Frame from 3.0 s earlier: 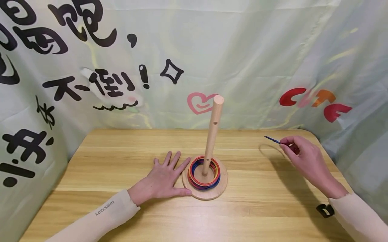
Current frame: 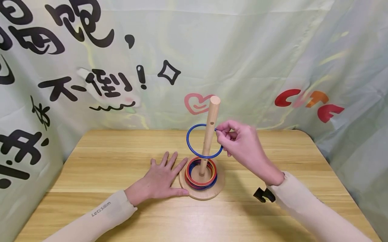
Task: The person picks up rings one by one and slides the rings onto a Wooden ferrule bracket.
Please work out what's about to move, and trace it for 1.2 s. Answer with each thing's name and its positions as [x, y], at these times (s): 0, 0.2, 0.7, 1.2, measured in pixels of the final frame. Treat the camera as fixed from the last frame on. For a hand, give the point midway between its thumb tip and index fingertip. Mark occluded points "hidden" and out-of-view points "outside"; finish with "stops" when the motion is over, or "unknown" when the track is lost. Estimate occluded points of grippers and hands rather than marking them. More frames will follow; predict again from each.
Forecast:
blue plastic ring: [205, 141] [203, 149] [201, 163] [201, 172]
right hand: [221, 135] [219, 142] [218, 156] [217, 163]

